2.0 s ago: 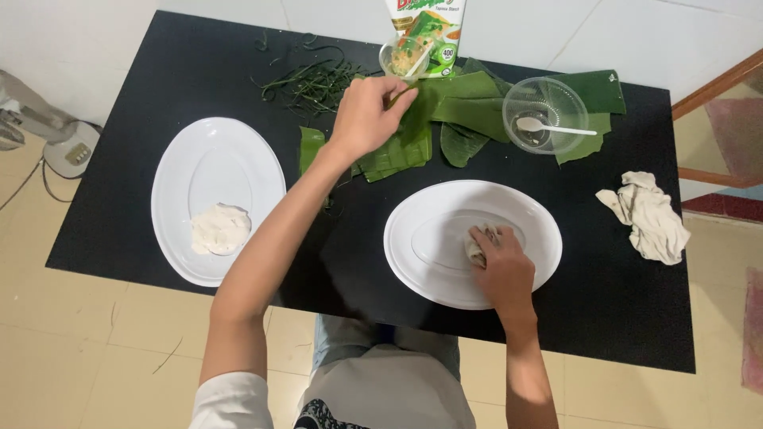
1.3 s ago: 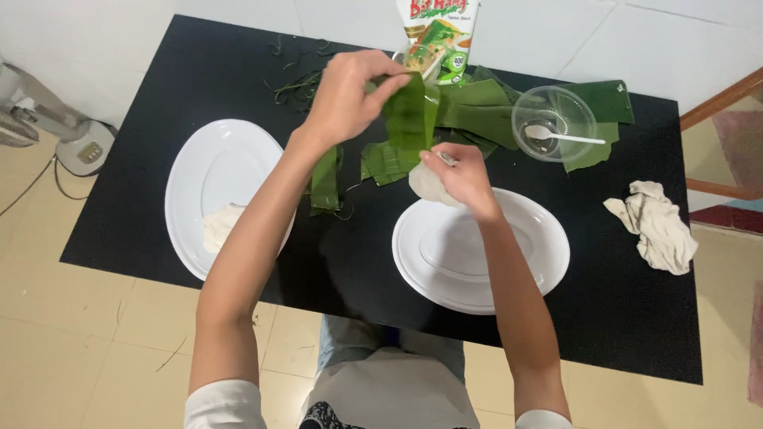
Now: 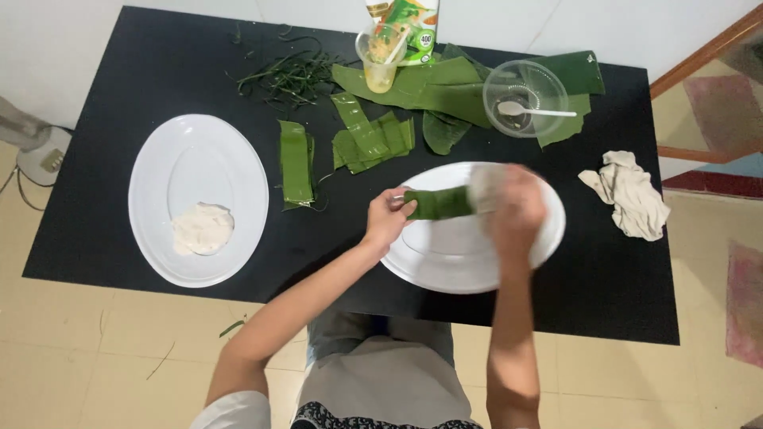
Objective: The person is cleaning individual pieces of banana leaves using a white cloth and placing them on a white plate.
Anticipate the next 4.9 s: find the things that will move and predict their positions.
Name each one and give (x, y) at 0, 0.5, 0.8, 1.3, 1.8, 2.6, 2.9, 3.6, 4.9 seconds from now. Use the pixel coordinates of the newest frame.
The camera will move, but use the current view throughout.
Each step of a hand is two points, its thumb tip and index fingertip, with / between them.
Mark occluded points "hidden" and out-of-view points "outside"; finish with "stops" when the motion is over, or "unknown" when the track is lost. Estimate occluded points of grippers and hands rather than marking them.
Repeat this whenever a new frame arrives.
small crumpled white wiping cloth: (486, 191) (455, 202) (504, 215) (423, 219) (497, 205) (471, 221) stops
rectangular banana leaf piece: (439, 204) (428, 205) (440, 186) (439, 222) (434, 224) (296, 155) (289, 156) (296, 165) (296, 165)
narrow banana leaf strip: (359, 125) (359, 125) (359, 125) (359, 125) (359, 125) (359, 125) (359, 125) (359, 125) (374, 102)
left hand: (419, 202)/(410, 193) (410, 204)/(413, 197) (412, 201)/(421, 194) (415, 225)/(415, 228) (412, 228)/(412, 229) (277, 175)/(270, 158) (264, 168)/(257, 152) (321, 130)/(306, 131) (375, 114)/(368, 97)
right hand: (516, 182)/(504, 185) (450, 210)/(453, 198) (503, 207)/(510, 201) (418, 219)/(422, 210) (494, 215)/(496, 199) (467, 230)/(468, 216) stops

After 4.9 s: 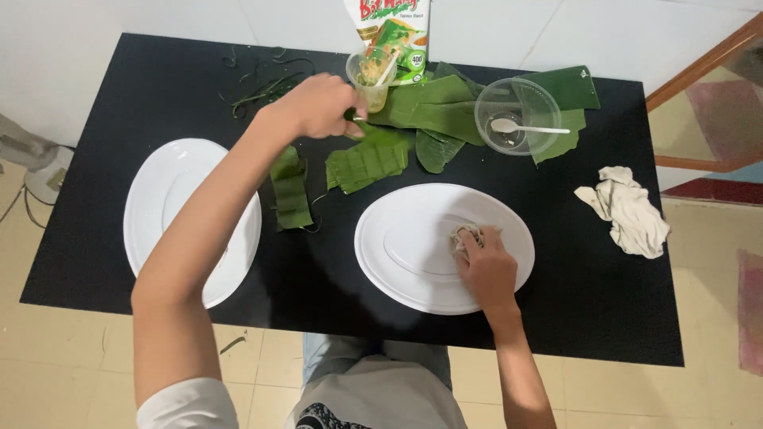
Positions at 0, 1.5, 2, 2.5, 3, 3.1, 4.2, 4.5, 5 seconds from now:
small crumpled white wiping cloth: (466, 241) (454, 230) (517, 227) (405, 241) (486, 234) (479, 229) (447, 260) (449, 259) (452, 257)
narrow banana leaf strip: (360, 125) (415, 233) (435, 240) (435, 243) (428, 247) (423, 248) (282, 138) (275, 184) (213, 127)
left hand: (361, 138)/(354, 121) (394, 247)/(388, 240) (394, 248)/(398, 242) (388, 255)/(391, 257) (391, 252)/(393, 256) (389, 254)/(392, 258) (282, 181)/(282, 185) (282, 212)/(290, 207) (207, 132)/(228, 119)
right hand: (460, 252)/(463, 235) (448, 237)/(457, 223) (515, 236)/(526, 225) (399, 259)/(394, 240) (475, 245)/(476, 229) (469, 238)/(472, 218) (437, 254)/(435, 249) (444, 255)/(438, 248) (444, 260)/(444, 249)

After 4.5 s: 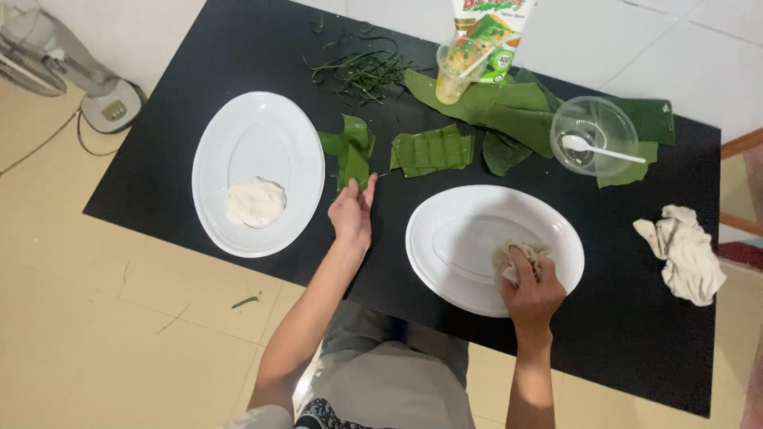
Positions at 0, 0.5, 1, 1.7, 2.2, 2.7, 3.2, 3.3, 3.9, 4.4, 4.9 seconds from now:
small crumpled white wiping cloth: (519, 260) (520, 259) (509, 259) (500, 260) (504, 258) (507, 257) (517, 249) (530, 249) (467, 228) (532, 241) (537, 241)
narrow banana leaf strip: (354, 153) (329, 83) (352, 153) (361, 156) stops
rectangular banana leaf piece: (432, 150) (432, 150) (432, 150) (432, 150) (449, 144) (516, 103) (488, 219) (491, 230) (496, 234) (486, 237) (486, 236)
left hand: (354, 181)/(359, 178) (322, 87)/(339, 78) (345, 178)/(361, 179) (456, 157)/(448, 129) (468, 132)/(449, 131) (470, 81)/(485, 77) (459, 219)/(461, 184) (467, 220)/(461, 218) (454, 228)/(466, 218) (456, 234)/(468, 201) (454, 233)/(466, 202)
right hand: (513, 256)/(510, 247) (510, 261)/(514, 250) (501, 256)/(502, 248) (494, 264)/(496, 246) (494, 266)/(498, 248) (494, 258)/(501, 245) (511, 265)/(505, 241) (528, 260)/(520, 235) (453, 239)/(456, 220) (514, 248)/(525, 225) (532, 254)/(541, 237)

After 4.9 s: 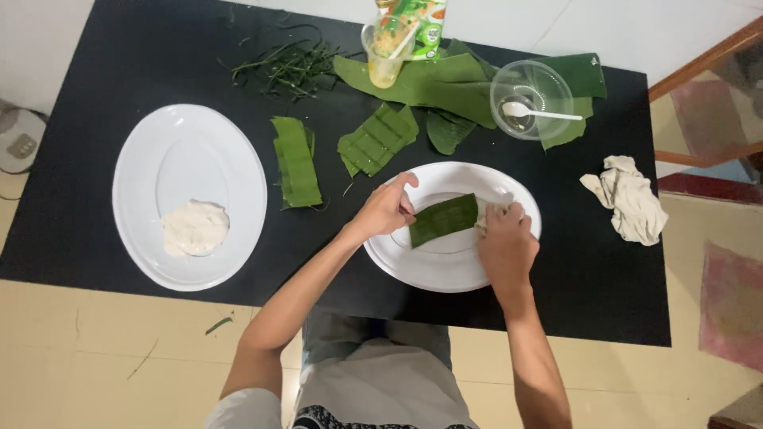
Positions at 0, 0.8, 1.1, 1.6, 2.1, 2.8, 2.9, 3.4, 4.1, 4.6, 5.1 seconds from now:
small crumpled white wiping cloth: (492, 216) (549, 229) (447, 222) (539, 226) (488, 226) (478, 227) (479, 225) (473, 228) (477, 228) (481, 229) (457, 230)
rectangular banana leaf piece: (444, 219) (477, 209) (466, 232) (457, 229) (340, 145) (289, 152) (291, 152) (293, 160) stops
wide banana leaf piece: (378, 139) (378, 139) (378, 139) (378, 139) (378, 139) (378, 139) (378, 139) (378, 139) (378, 139) (388, 139) (420, 87)
left hand: (412, 222)/(418, 189) (434, 220)/(439, 225) (426, 230)/(419, 238) (422, 231)/(411, 240) (314, 162)/(290, 132) (279, 177)/(265, 179) (279, 181)/(265, 181) (274, 195)/(269, 190) (384, 120)/(400, 113) (393, 115)/(393, 111) (402, 77)/(370, 79)
right hand: (489, 230)/(495, 212) (555, 220)/(559, 206) (446, 235)/(436, 205) (536, 244)/(531, 222) (489, 228)/(480, 202) (475, 227)/(473, 201) (474, 227)/(471, 202) (466, 231)/(466, 203) (473, 241)/(467, 209) (471, 238)/(471, 209) (450, 244)/(451, 214)

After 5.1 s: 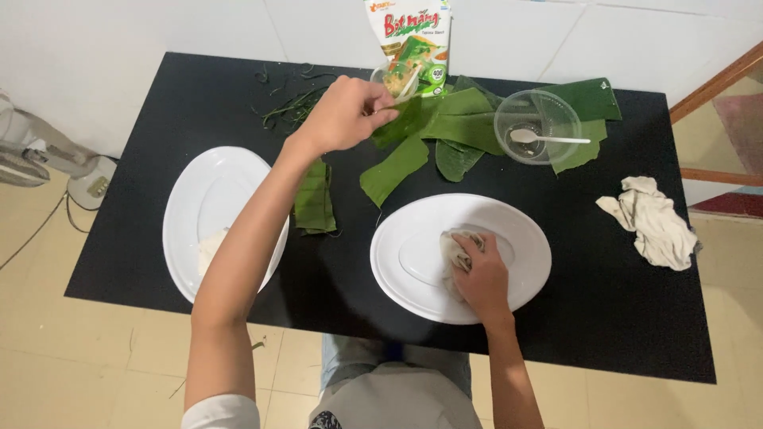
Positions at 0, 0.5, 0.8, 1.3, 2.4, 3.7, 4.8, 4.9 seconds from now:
small crumpled white wiping cloth: (461, 251) (528, 256) (465, 234) (472, 254) (464, 255) (504, 259) (492, 266) (482, 264)
wide banana leaf piece: (405, 120) (435, 241) (432, 247) (433, 249) (434, 247) (449, 260) (413, 179) (357, 163)
left hand: (395, 113)/(364, 116) (407, 233)/(404, 224) (407, 233)/(403, 232) (403, 235)/(399, 241) (407, 232)/(401, 243) (426, 269)/(419, 272) (378, 204)/(378, 189) (333, 190)/(329, 186)
right hand: (455, 265)/(455, 236) (520, 254)/(537, 244) (462, 244)/(460, 223) (453, 269)/(469, 233) (446, 260)/(457, 236) (497, 264)/(501, 243) (487, 268)/(488, 243) (477, 270)/(475, 245)

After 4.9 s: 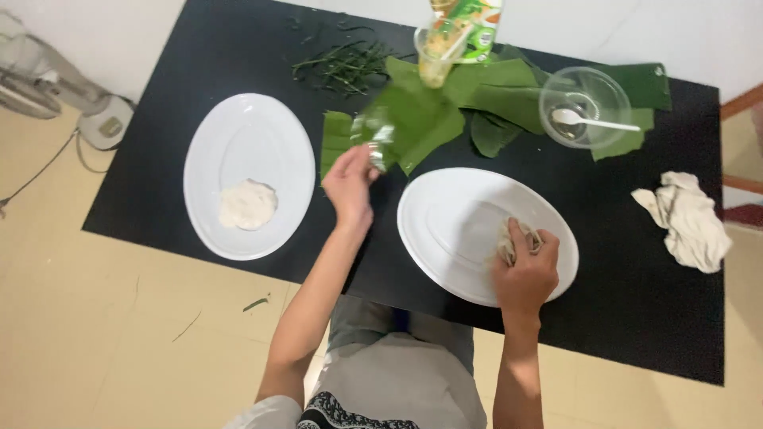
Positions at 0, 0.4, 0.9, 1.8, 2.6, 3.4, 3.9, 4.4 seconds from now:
small crumpled white wiping cloth: (516, 243) (513, 244) (505, 238) (500, 241) (501, 244) (504, 242) (503, 246) (505, 252)
wide banana leaf piece: (396, 125) (342, 151) (345, 160) stops
long tapered banana leaf piece: (432, 137) (432, 137) (432, 137) (432, 137) (443, 149) (424, 155) (445, 110) (473, 111)
left hand: (369, 150)/(364, 147) (332, 177)/(325, 179) (349, 166)/(331, 149) (433, 151)/(433, 122) (460, 130)/(461, 130) (449, 135)/(452, 134) (437, 67)/(442, 76) (465, 55)/(478, 36)
right hand: (509, 248)/(512, 223) (504, 249)/(510, 225) (494, 248)/(501, 222) (489, 253)/(496, 225) stops

